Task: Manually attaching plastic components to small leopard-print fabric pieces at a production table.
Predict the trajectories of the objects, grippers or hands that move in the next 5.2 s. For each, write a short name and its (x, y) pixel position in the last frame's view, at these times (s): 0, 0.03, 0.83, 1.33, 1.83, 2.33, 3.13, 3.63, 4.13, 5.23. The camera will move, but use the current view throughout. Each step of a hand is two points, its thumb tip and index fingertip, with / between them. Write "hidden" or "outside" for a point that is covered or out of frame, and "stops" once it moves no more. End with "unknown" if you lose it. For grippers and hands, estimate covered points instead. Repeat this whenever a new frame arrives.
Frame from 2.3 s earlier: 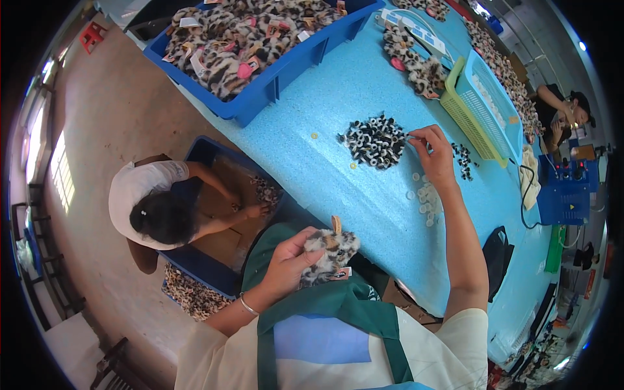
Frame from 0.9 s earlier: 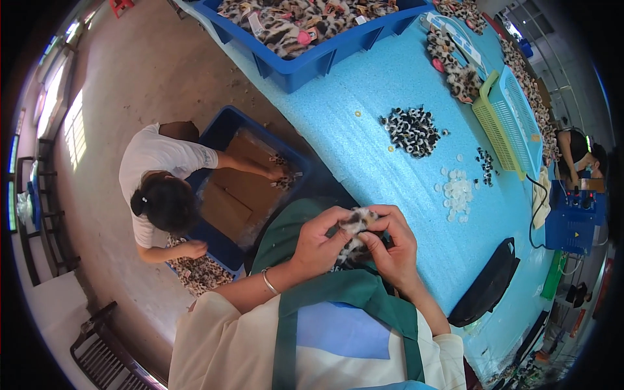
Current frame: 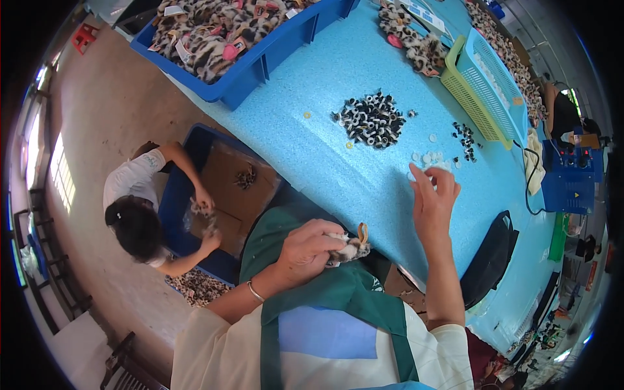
leopard-print fabric piece: (346, 250) (346, 250) (347, 256) (341, 258) (354, 256) (339, 248) (327, 245) (321, 251) (329, 244) (343, 236)
white plastic washer: (429, 174) (429, 174) (382, 216) (344, 245) hidden hidden hidden hidden hidden hidden
left hand: (327, 245)/(342, 244) (327, 245)/(342, 244) (333, 253)/(342, 256) (335, 251)/(341, 253) (339, 253)/(345, 246) (329, 240)/(329, 235) (318, 235)/(317, 227) (329, 258)/(329, 228) (333, 251)/(329, 234) (342, 227)/(337, 224)
right hand: (416, 184)/(413, 172) (416, 182)/(413, 170) (355, 227)/(352, 221) (355, 249)/(346, 239) (349, 257)/(351, 240) (345, 239)/(344, 229) (343, 237)/(343, 228) (325, 216)/(321, 210) (340, 244)/(342, 238) (440, 124)/(442, 116)

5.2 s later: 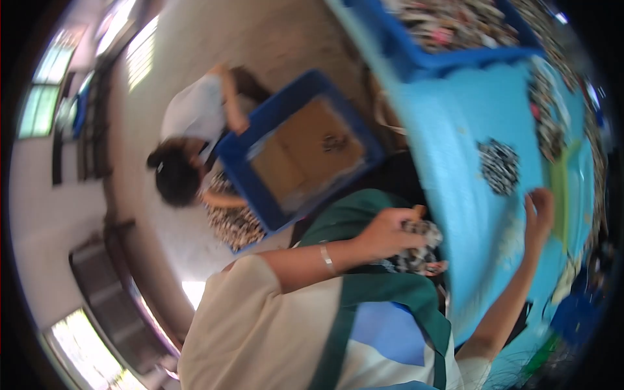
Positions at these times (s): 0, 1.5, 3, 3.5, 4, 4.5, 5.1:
leopard-print fabric piece: (417, 248) (409, 257) (413, 285) (415, 280) (409, 286) (415, 294) (422, 287)
left hand: (422, 240)/(417, 234) (409, 259)/(413, 253) (406, 279)/(418, 273) (408, 276)/(421, 272) (405, 281)/(417, 275) (405, 295)/(417, 282) (409, 286)/(423, 277)
right hand: (526, 197)/(531, 191) (404, 273)/(423, 266) (412, 282)/(421, 276) (422, 279)/(426, 274) (417, 285)/(424, 283) (415, 292)/(429, 291) (423, 287)/(436, 281)

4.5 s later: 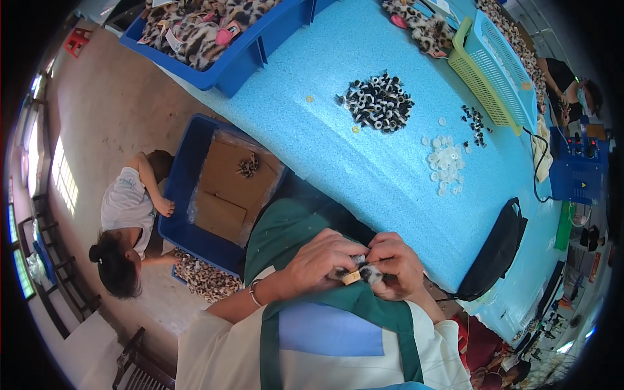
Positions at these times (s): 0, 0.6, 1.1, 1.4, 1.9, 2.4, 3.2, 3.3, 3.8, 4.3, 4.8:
leopard-print fabric piece: (363, 273) (364, 264) (362, 270) (343, 247) (341, 242) (343, 253) (343, 253) (346, 252) (351, 245) (312, 233) (311, 231)
left hand: (358, 276)/(354, 263) (355, 267)/(354, 256) (351, 268)/(357, 252) (341, 254)/(349, 247) (340, 245)/(348, 245) (339, 252)/(349, 254) (335, 243)/(344, 242) (334, 244)/(340, 240) (335, 246)/(338, 233) (307, 224)/(303, 212) (293, 214)/(299, 209)
right hand: (361, 272)/(374, 264) (363, 265)/(375, 252) (356, 273)/(366, 259) (420, 195)/(422, 189) (389, 186)/(390, 182) (354, 238)/(351, 232) (352, 248)/(349, 233) (347, 261)/(347, 234) (351, 236)/(349, 226) (330, 215)/(327, 216) (327, 192)/(321, 190)

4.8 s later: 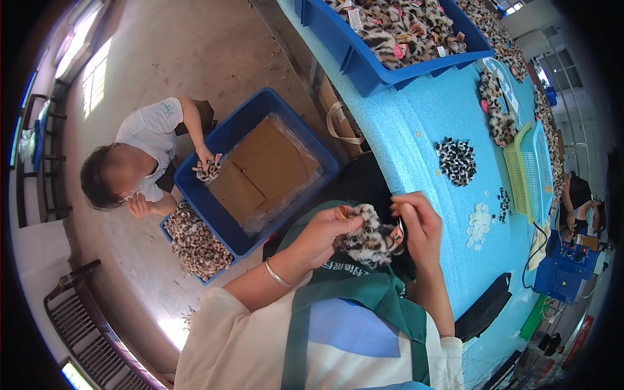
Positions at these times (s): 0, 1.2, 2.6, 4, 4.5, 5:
leopard-print fabric piece: (369, 237) (367, 221) hidden hidden hidden hidden
leopard-print fabric piece: (502, 128) (502, 128) (526, 135) (386, 227) (382, 242) (389, 244)
left hand: (362, 216)/(364, 215) (360, 209)/(365, 205) (295, 176)/(296, 167) (385, 234)/(386, 221) (384, 252)/(401, 203) (389, 254)/(391, 233)
right hand: (395, 210)/(391, 206) (364, 243)/(373, 233) (523, 154)/(524, 147) (397, 241)/(403, 242) (403, 240)/(399, 242) (403, 250)/(406, 241)

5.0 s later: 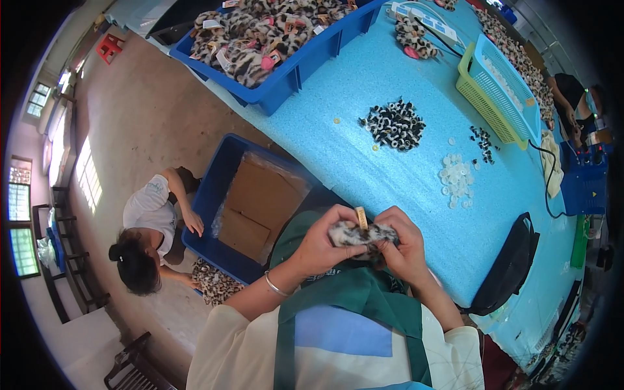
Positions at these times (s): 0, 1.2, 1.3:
leopard-print fabric piece: (363, 238) (364, 225) (365, 226)
left hand: (362, 248)/(355, 227) (364, 218)/(373, 212) (364, 219)/(373, 213)
right hand: (377, 240)/(375, 230) (402, 222)/(406, 212) (397, 228)/(400, 218)

